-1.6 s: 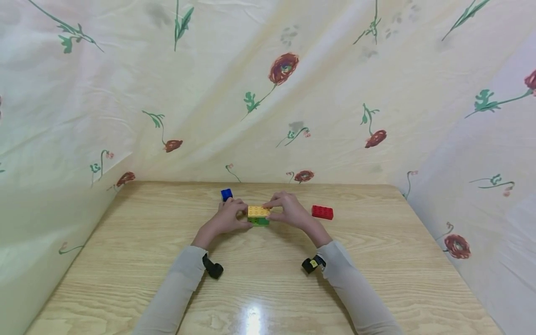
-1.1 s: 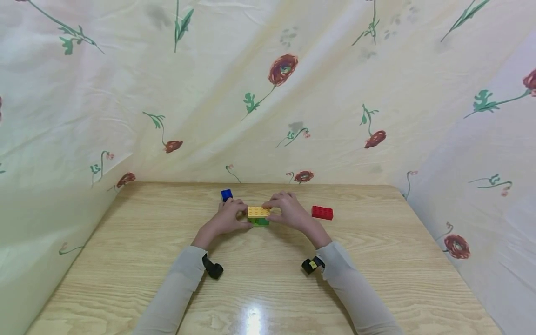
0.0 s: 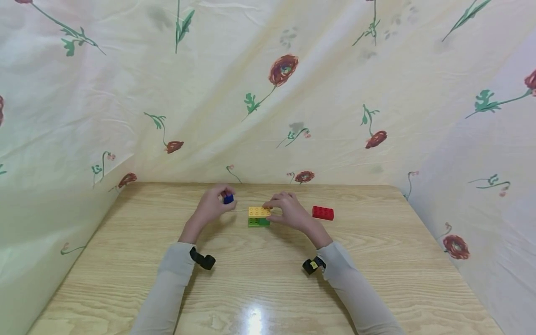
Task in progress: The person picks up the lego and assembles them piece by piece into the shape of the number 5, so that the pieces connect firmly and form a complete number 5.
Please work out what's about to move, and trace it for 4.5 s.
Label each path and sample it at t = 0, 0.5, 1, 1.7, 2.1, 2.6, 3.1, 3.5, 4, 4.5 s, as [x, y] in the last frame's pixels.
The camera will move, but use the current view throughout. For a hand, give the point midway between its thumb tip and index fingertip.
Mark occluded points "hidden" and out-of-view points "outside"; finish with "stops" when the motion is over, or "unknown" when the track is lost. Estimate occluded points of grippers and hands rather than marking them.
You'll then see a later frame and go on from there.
blue lego brick: [228, 197] [228, 197] [228, 196] [229, 196] [228, 196] [229, 196] [235, 193] [242, 192] [247, 196] [252, 200]
left hand: [244, 199] [236, 194] [233, 199] [233, 201] [233, 202] [234, 200] [240, 197] [247, 196] [252, 202] [256, 206]

